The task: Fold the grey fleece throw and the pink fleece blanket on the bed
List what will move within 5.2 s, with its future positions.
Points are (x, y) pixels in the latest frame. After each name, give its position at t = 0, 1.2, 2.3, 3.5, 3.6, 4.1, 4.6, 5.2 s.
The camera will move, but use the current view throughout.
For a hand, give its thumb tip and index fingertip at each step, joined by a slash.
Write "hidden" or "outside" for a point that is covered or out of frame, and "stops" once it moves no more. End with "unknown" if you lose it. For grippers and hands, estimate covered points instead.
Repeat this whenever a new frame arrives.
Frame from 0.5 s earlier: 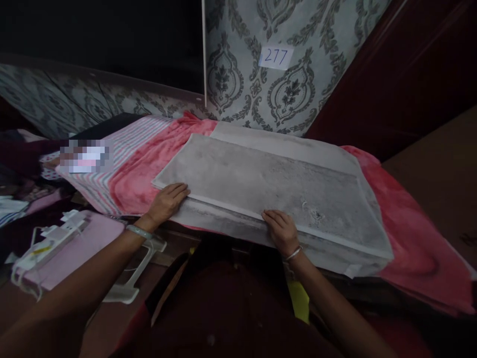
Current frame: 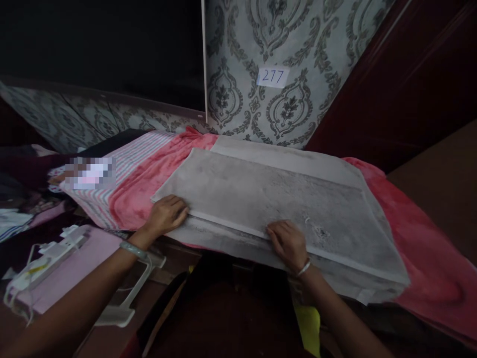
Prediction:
grey fleece throw: (268, 204) (269, 201) (292, 210) (283, 209) (283, 209) (283, 205) (283, 206) (253, 195)
left hand: (188, 208)/(191, 207) (168, 170)/(160, 181) (277, 219)/(286, 221) (257, 212)/(258, 196) (258, 214)/(258, 198) (229, 192)/(226, 184) (235, 201)/(236, 186) (201, 188)/(204, 179)
right hand: (266, 229)/(260, 227) (237, 231)/(234, 212) (278, 185)/(279, 170) (255, 190)/(255, 177) (256, 192)/(256, 180) (275, 173)/(275, 162) (274, 173)/(276, 168) (255, 160)/(255, 153)

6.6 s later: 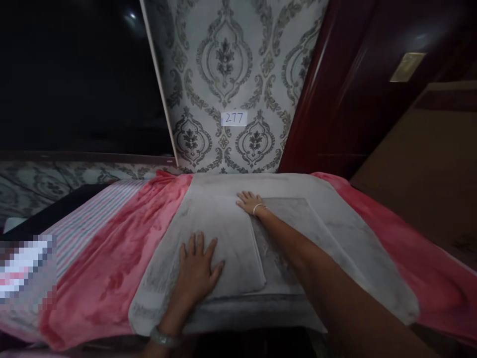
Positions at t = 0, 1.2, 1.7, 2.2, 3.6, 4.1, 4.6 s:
grey fleece throw: (250, 241) (264, 244) (243, 250) (239, 250) (231, 246) (229, 243) (229, 241)
left hand: (219, 261)/(214, 240) (255, 254)/(256, 238) (210, 218)/(214, 214) (218, 229)/(217, 229) (198, 236)/(197, 238) (196, 237)/(188, 226) (200, 231)/(191, 227)
right hand: (236, 202)/(236, 194) (331, 236)/(321, 230) (216, 219)/(215, 202) (287, 226)/(281, 222) (276, 233)/(271, 227) (250, 227)/(258, 209) (246, 222)/(253, 205)

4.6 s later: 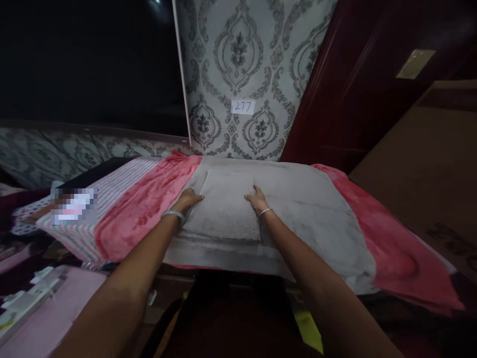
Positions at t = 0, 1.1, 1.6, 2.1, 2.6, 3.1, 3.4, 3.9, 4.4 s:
grey fleece throw: (226, 204) (243, 208) (243, 208) (243, 208) (242, 210) stops
left hand: (204, 198)/(197, 195) (238, 227)/(238, 211) (238, 230)/(239, 211) (238, 244)/(239, 219) (217, 225)/(220, 214) (219, 220)/(215, 209) (215, 227)/(215, 215) (212, 227)/(217, 218) (241, 186)/(240, 178)
right hand: (242, 196)/(251, 184) (234, 196)/(232, 186) (227, 182)/(225, 176) (225, 179)/(223, 177) (233, 177)/(230, 176) (239, 174)/(237, 173) (233, 175)/(231, 176) (233, 178)/(231, 180) (244, 185)/(243, 177)

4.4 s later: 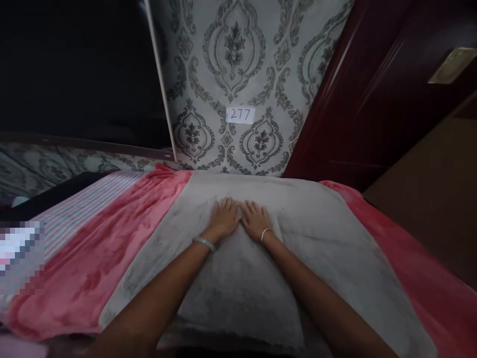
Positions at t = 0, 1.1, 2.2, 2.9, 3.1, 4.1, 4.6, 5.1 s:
grey fleece throw: (242, 264) (242, 264) (246, 258) (243, 256) (243, 256) (243, 253) (245, 239) (236, 242)
left hand: (239, 215)/(237, 203) (228, 211)/(229, 203) (229, 215)/(232, 209) (236, 242)/(236, 223) (233, 240)/(234, 224) (219, 221)/(211, 215) (222, 207)/(215, 200) (190, 237)/(195, 234)
right hand: (242, 213)/(240, 201) (269, 207)/(270, 204) (278, 258)/(279, 262) (246, 283)/(254, 254) (247, 283)/(253, 253) (271, 229)/(274, 221) (269, 213)/(272, 211) (292, 263)/(280, 257)

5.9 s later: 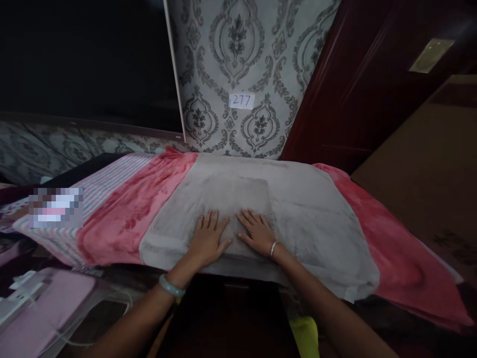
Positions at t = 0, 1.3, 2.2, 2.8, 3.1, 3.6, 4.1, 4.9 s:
grey fleece throw: (235, 212) (235, 212) (238, 217) (235, 215) (232, 213) (231, 214) (227, 216) (293, 262)
left hand: (229, 239)/(228, 218) (220, 258)/(230, 238) (205, 230)/(196, 229) (204, 230)/(195, 228) (202, 232)/(193, 228) (199, 233)/(192, 229) (185, 220)/(183, 232) (341, 221)/(355, 202)
right hand: (236, 232)/(234, 215) (238, 254)/(229, 235) (282, 250)/(281, 241) (265, 253)/(266, 256) (251, 246)/(256, 254) (241, 238)/(242, 243) (253, 228)/(257, 233) unknown

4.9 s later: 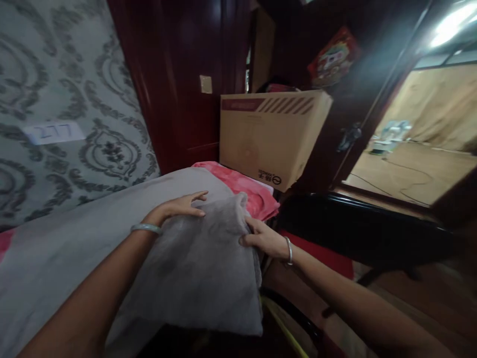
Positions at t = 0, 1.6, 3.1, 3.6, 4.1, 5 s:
grey fleece throw: (203, 264) (166, 268) (158, 274) (284, 217) (348, 210) (363, 217)
left hand: (206, 210)/(209, 192) (122, 252)/(122, 247) unknown

